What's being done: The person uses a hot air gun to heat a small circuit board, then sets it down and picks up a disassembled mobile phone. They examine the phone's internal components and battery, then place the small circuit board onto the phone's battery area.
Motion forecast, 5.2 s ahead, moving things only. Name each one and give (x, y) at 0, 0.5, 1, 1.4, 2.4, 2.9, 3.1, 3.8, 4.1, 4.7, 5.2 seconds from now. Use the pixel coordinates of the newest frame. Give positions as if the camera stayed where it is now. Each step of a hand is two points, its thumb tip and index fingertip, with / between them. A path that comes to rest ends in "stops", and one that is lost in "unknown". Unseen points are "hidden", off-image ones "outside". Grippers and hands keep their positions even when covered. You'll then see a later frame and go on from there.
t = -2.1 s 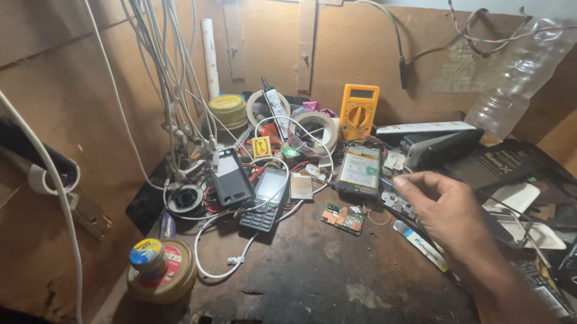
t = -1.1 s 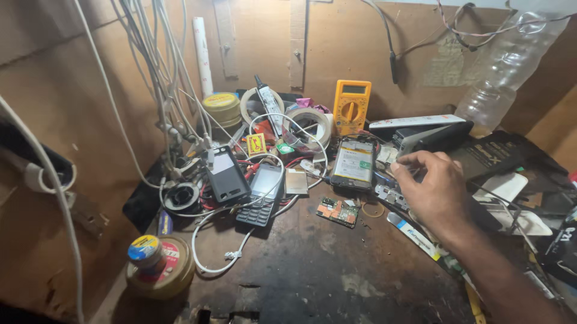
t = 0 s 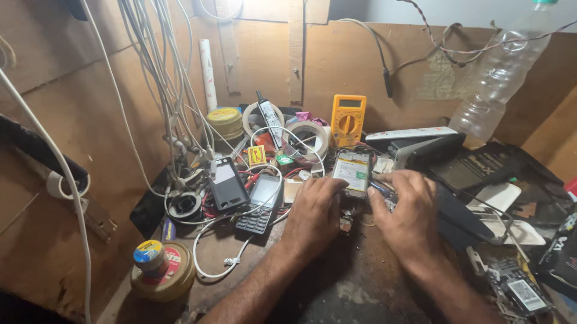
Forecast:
small circuit board with copper patches: (345, 221) (343, 220) (330, 222) (329, 225) (324, 223) stops
black keypad phone: (260, 206) (260, 206) (260, 206) (260, 206) (260, 206) (260, 206) (260, 206) (260, 206) (260, 202) (257, 193) (257, 203)
black phone back cover with white label: (226, 184) (226, 184) (226, 184) (226, 184) (226, 184) (227, 181) (223, 181) (213, 181) stops
left hand: (333, 197)/(340, 186) (332, 223)/(332, 202) (323, 221)/(329, 199) (324, 220)/(326, 194) (274, 195)/(265, 188) (266, 197)/(267, 189) (249, 169)/(246, 161) (290, 204)/(249, 194) (284, 211)/(251, 196) (271, 170)/(294, 172) (288, 193)/(302, 185)
right hand: (372, 192)/(381, 178) (354, 203)/(356, 194) (347, 209)/(350, 195) (340, 221)/(339, 200) (343, 216)/(347, 204) (347, 215)/(349, 204) (348, 216)/(350, 205) stops

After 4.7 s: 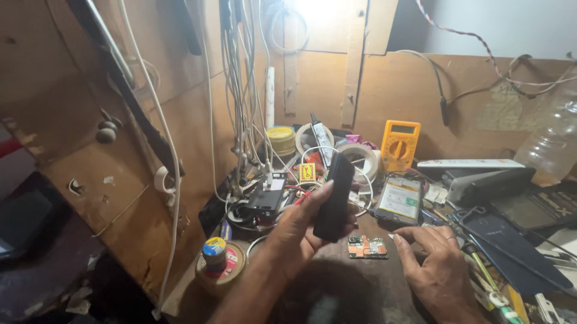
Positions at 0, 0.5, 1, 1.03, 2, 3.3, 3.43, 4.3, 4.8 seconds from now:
black keypad phone: (334, 197) (319, 206) (310, 190) (309, 186) (375, 209) (388, 199) (402, 199) (407, 174) (429, 193)
black phone back cover with white label: (269, 193) (269, 193) (269, 193) (269, 193) (275, 186) (361, 233) (345, 208) (349, 204) (353, 204)
left hand: (322, 186)/(344, 191) (336, 211)/(348, 205) (337, 206)/(345, 195) (342, 211)/(344, 192) (281, 203)/(277, 195) (328, 228)/(312, 206) (322, 218)/(319, 197) (336, 205)/(348, 197) (339, 211)/(332, 204)
right hand: (397, 241)/(399, 235) (395, 242)/(399, 235) (373, 204)/(367, 205) (368, 201)/(363, 203) (383, 193)/(383, 187) (398, 191)/(397, 191) (416, 186)/(417, 183) (433, 168)/(446, 164) (460, 183)/(467, 183)

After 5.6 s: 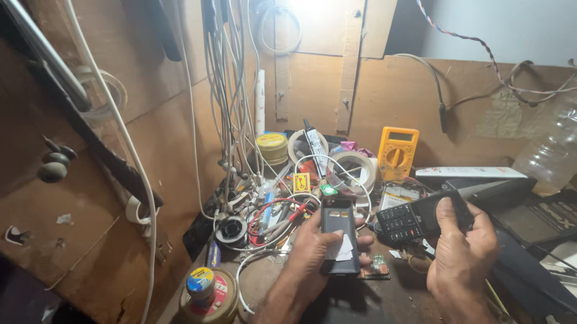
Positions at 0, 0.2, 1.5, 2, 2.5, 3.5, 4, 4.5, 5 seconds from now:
black keypad phone: (423, 219) (418, 219) (346, 235) (354, 232) (337, 220) stops
left hand: (341, 234)/(346, 206) (341, 225)/(349, 209) (342, 214)/(355, 212) (359, 228)/(353, 216) (347, 233)/(340, 207) (340, 233)/(332, 205) (342, 234)/(333, 205) (343, 235)/(336, 207) (344, 234)/(338, 208)
right hand: (445, 203)/(452, 198) (440, 202)/(448, 197) (355, 205)/(353, 182) (359, 201)/(351, 198) (406, 189)/(401, 186) (403, 200)/(401, 195) (384, 210)/(383, 200) (394, 206)/(393, 198) (398, 206)/(398, 199)

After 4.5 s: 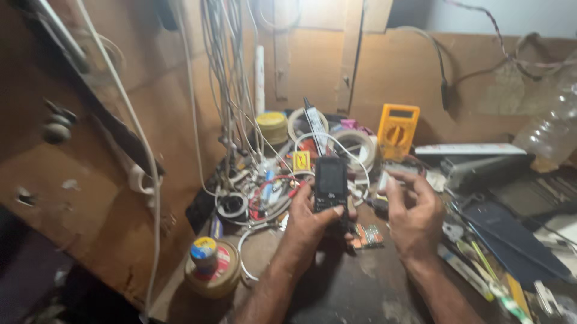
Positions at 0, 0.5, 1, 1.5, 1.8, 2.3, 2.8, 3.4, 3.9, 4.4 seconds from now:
black keypad phone: (331, 195) (331, 195) (334, 195) (318, 174) (311, 145) (312, 143) (313, 146) (310, 149) stops
left hand: (341, 209)/(334, 182) (342, 208)/(336, 183) (343, 206)/(333, 181) (347, 176)/(322, 169) (332, 151)/(298, 144) (330, 153)/(299, 143) (340, 151)/(298, 138) (369, 212)/(363, 193) (383, 247)/(378, 214) (364, 250)/(357, 203)
right hand: (391, 180)/(390, 172) (395, 181)/(396, 174) (396, 183)/(397, 176) (401, 181)/(402, 176) (400, 181)/(402, 177) (395, 182)/(397, 177) (401, 179)/(401, 177) (403, 180)/(404, 176) (451, 178)/(450, 173) (438, 208)/(439, 198)

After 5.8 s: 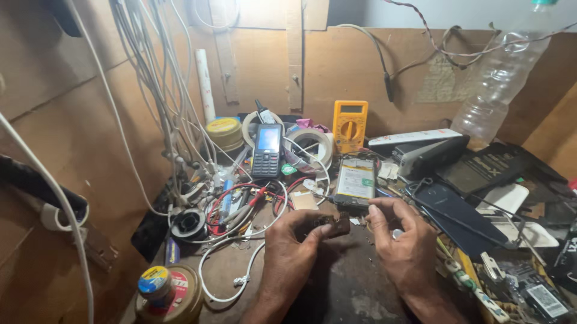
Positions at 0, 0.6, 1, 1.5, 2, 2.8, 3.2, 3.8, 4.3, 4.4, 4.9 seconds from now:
small circuit board with copper patches: (332, 226) (314, 214) (325, 216) (349, 214) (313, 206) (319, 214) (321, 218) (324, 227) (329, 230) (326, 231) (324, 215)
green and white toothbrush: (471, 283) (471, 283) (471, 283) (471, 283) (446, 257) (350, 209) (346, 205) (331, 223) (344, 214) (347, 212) (358, 205)
left hand: (327, 227)/(327, 217) (305, 212)/(308, 204) (312, 220)/(304, 198) (335, 224)/(339, 195) (317, 207)/(329, 204) (317, 211)/(331, 205) (321, 218)/(333, 206) (325, 220)/(334, 219) (328, 223)/(339, 219) (327, 225)/(338, 218) (330, 225)/(335, 205)
right hand: (373, 208)/(373, 201) (363, 224)/(364, 220) (351, 222)/(351, 207) (353, 199)/(364, 187) (435, 257)/(450, 247) (360, 211)/(362, 202) (354, 210)/(348, 186) (349, 234)/(316, 200) (354, 229)/(317, 196) (355, 230)/(319, 199) (365, 199)/(365, 190)

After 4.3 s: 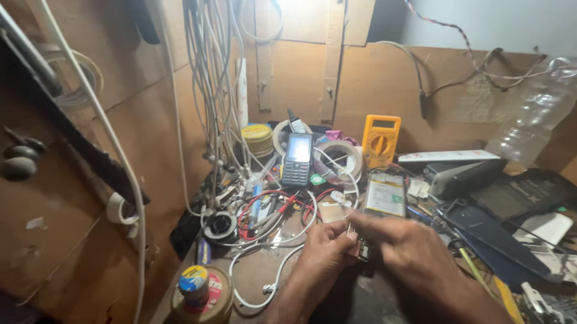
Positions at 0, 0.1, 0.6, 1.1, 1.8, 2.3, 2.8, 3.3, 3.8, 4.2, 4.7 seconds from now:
small circuit board with copper patches: (360, 245) (356, 245) (356, 229) (360, 229) (362, 231) (349, 218) (358, 219) (354, 232) (355, 237) (358, 243) (354, 246)
green and white toothbrush: (378, 230) (381, 228) (392, 221) (370, 245) (410, 205) (369, 219) (378, 216) (395, 225) (369, 236) hidden hidden
left hand: (356, 237)/(367, 234) (355, 239)/(366, 233) (359, 240)/(364, 219) (357, 242)/(366, 227) (357, 243)/(367, 226) (331, 213)/(347, 202) (328, 208)/(344, 199) (352, 225)/(353, 212) (353, 231)/(356, 216) (354, 236)/(360, 223) (354, 236)/(360, 223)
right hand: (384, 246)/(347, 209) (385, 247)/(349, 212) (396, 216)/(395, 207) (381, 254)/(353, 219) (402, 211)/(390, 187) (349, 228)/(356, 220) (366, 228)/(370, 219) (379, 230)/(371, 234) (369, 244)/(361, 216) (375, 251)/(360, 219) (376, 263)/(362, 231)

